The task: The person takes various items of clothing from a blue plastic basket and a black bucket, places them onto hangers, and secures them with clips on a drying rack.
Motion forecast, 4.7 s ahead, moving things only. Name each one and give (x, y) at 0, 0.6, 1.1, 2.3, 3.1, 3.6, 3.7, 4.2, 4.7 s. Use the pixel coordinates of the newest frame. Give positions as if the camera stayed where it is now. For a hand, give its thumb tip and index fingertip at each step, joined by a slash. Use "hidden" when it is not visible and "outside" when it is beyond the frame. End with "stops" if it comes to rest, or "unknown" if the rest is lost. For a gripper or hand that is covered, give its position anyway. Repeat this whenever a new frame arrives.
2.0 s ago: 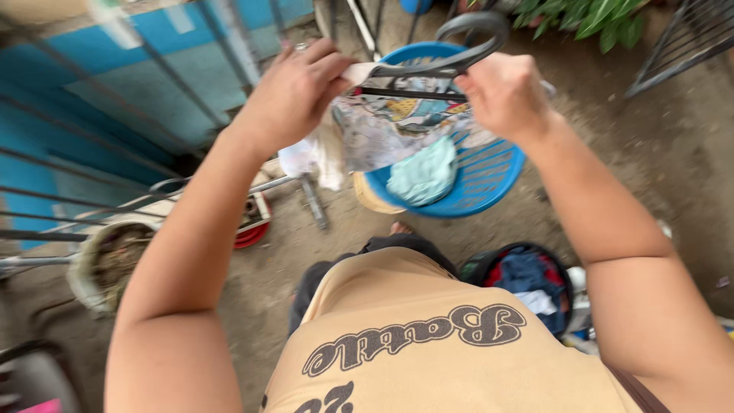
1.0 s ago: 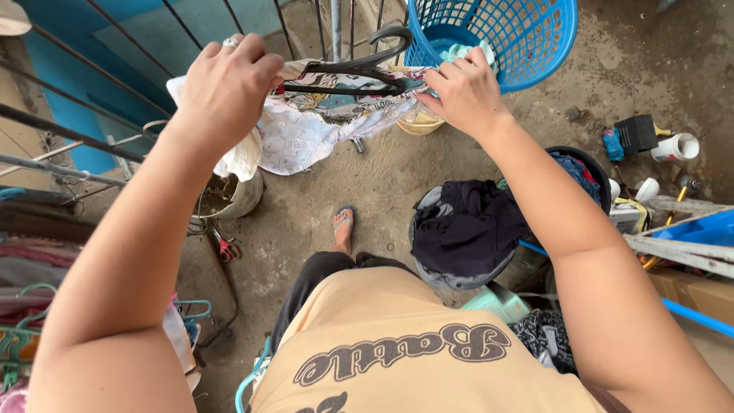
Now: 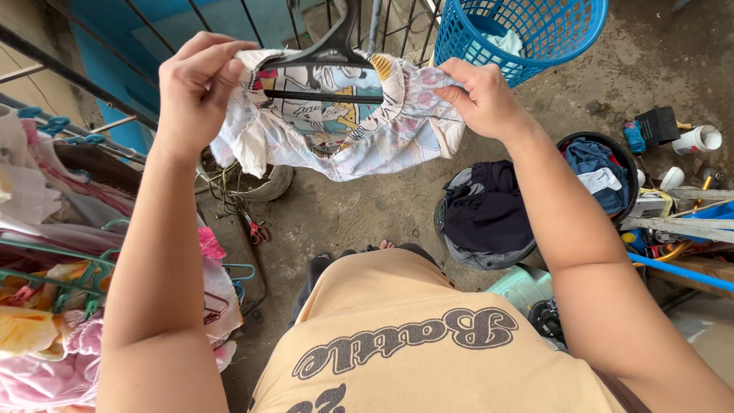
white cartoon-print shirt: (338, 128) (336, 133) (307, 136) outside hidden hidden hidden hidden hidden
black plastic hanger: (327, 53) (299, 48) (254, 49) hidden hidden hidden hidden hidden hidden
mint green shirt: (502, 42) (502, 42) (502, 42) (502, 42) (502, 42) (575, 41) (566, 44) (598, 16) outside
left hand: (242, 59)/(246, 57) (253, 71)/(244, 58) (196, 76)/(163, 42) (164, 102)/(113, 78) (494, 136)/(484, 109) (498, 114)/(496, 92) (498, 113)/(495, 93) (474, 109)/(471, 92) outside
right hand: (435, 87)/(434, 74) (439, 88)/(430, 65) (400, 81)/(392, 73) (195, 39)/(198, 18) (513, 115)/(508, 113) (504, 96)/(512, 92) (503, 96)/(509, 93) (499, 92)/(498, 73) (547, 130)/(570, 100)

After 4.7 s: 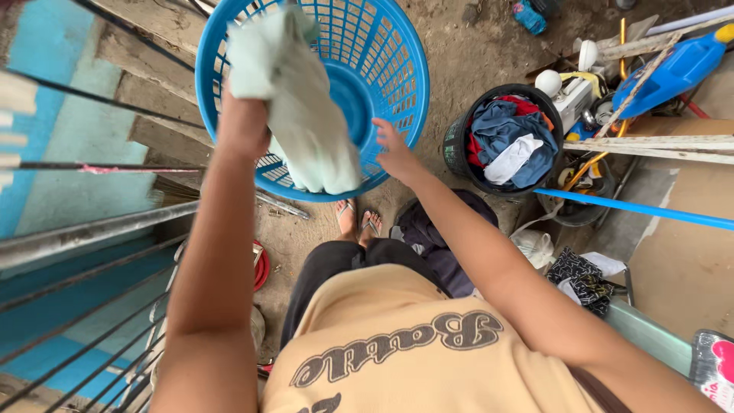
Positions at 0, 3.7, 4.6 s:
mint green shirt: (292, 98) (212, 214) (218, 273)
left hand: (265, 68)/(276, 51) (145, 217)/(136, 187) (262, 273)/(252, 252)

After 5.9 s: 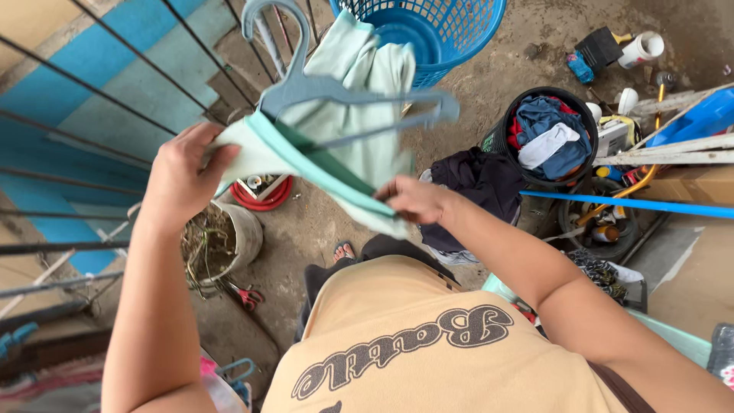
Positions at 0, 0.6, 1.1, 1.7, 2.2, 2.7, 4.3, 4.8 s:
mint green shirt: (333, 132) (308, 202) (279, 212) (243, 210) (257, 224) (262, 206) (61, 323) outside
gray-blue plastic hanger: (315, 92) (295, 132) (263, 135) (237, 135) (222, 137) (229, 115) hidden hidden
left hand: (239, 148)/(227, 135) (210, 176)/(198, 174) (171, 185)/(164, 184) (116, 188)/(109, 182) (140, 192)/(128, 188) (139, 211)/(122, 201) outside (164, 297)/(113, 293)
right hand: (387, 204)/(373, 195) (408, 126)/(395, 114) (382, 149)/(365, 124) (345, 149)/(344, 142) (312, 141)/(325, 130) (306, 106)/(299, 93) unknown

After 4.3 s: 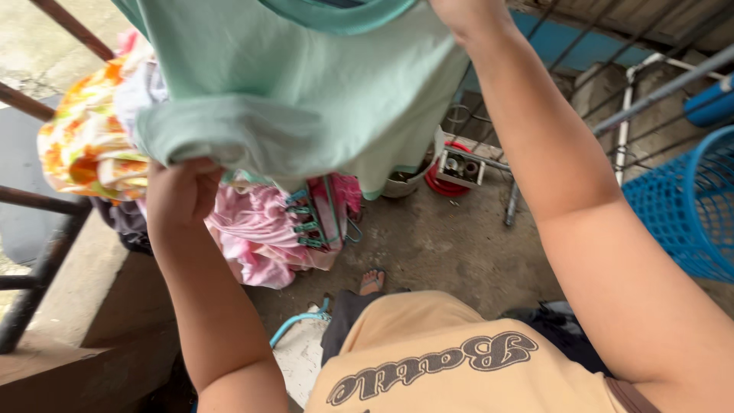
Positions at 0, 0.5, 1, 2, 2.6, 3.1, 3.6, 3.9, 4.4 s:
mint green shirt: (304, 92) (204, 42) (204, 42) hidden hidden hidden hidden hidden hidden
blue plastic laundry basket: (682, 212) (682, 212) (682, 212) outside outside outside outside stops
left hand: (212, 155)/(205, 115) (351, 137)/(328, 101) (532, 216)/(538, 191) (629, 316)/(635, 296) outside outside outside outside (696, 384)/(697, 377)

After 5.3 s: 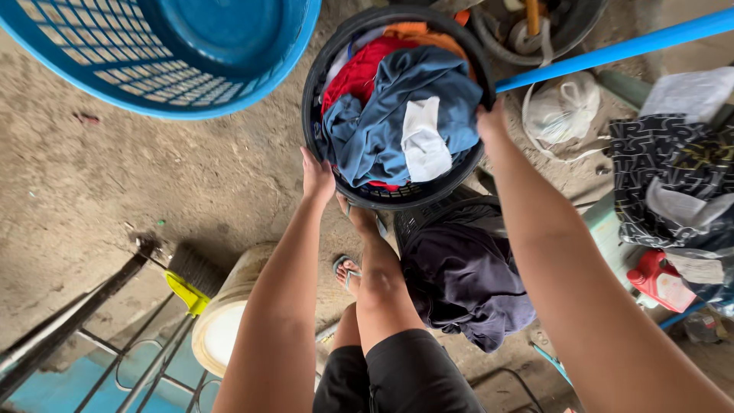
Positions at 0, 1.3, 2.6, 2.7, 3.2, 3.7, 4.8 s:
black laundry bucket: (398, 109) outside outside stops
dark blue shirt: (390, 115) (390, 115) (187, 410) outside outside outside outside
white sock: (424, 140) (424, 140) outside outside outside stops
left hand: (325, 159)/(304, 146) outside outside outside outside outside outside
right hand: (477, 101)/(493, 86) (306, 306)/(293, 278) outside outside unknown

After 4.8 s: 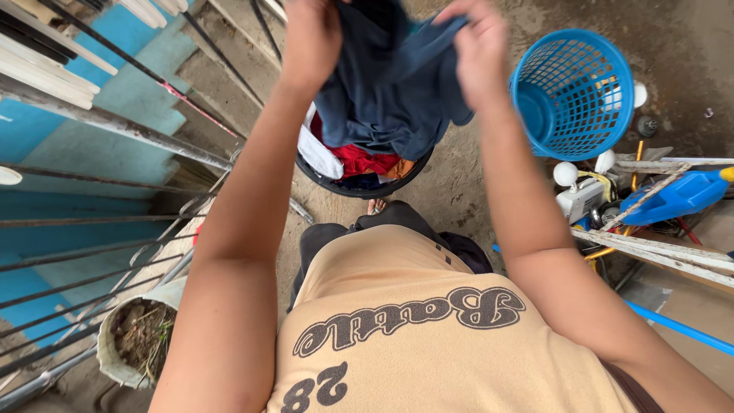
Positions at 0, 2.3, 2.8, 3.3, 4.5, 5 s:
dark blue shirt: (384, 86) (356, 127) (357, 138) (350, 141) (355, 140) (346, 146)
black plastic hanger: hidden hidden hidden (255, 31) (323, 64) (277, 90)
green clothes clip: hidden hidden hidden outside (357, 93) outside
left hand: (330, 11)/(344, 5) (280, 90)/(298, 57) (279, 102)/(295, 72) (280, 100)/(298, 72) (312, 98)/(328, 105) (297, 111)/(313, 116)

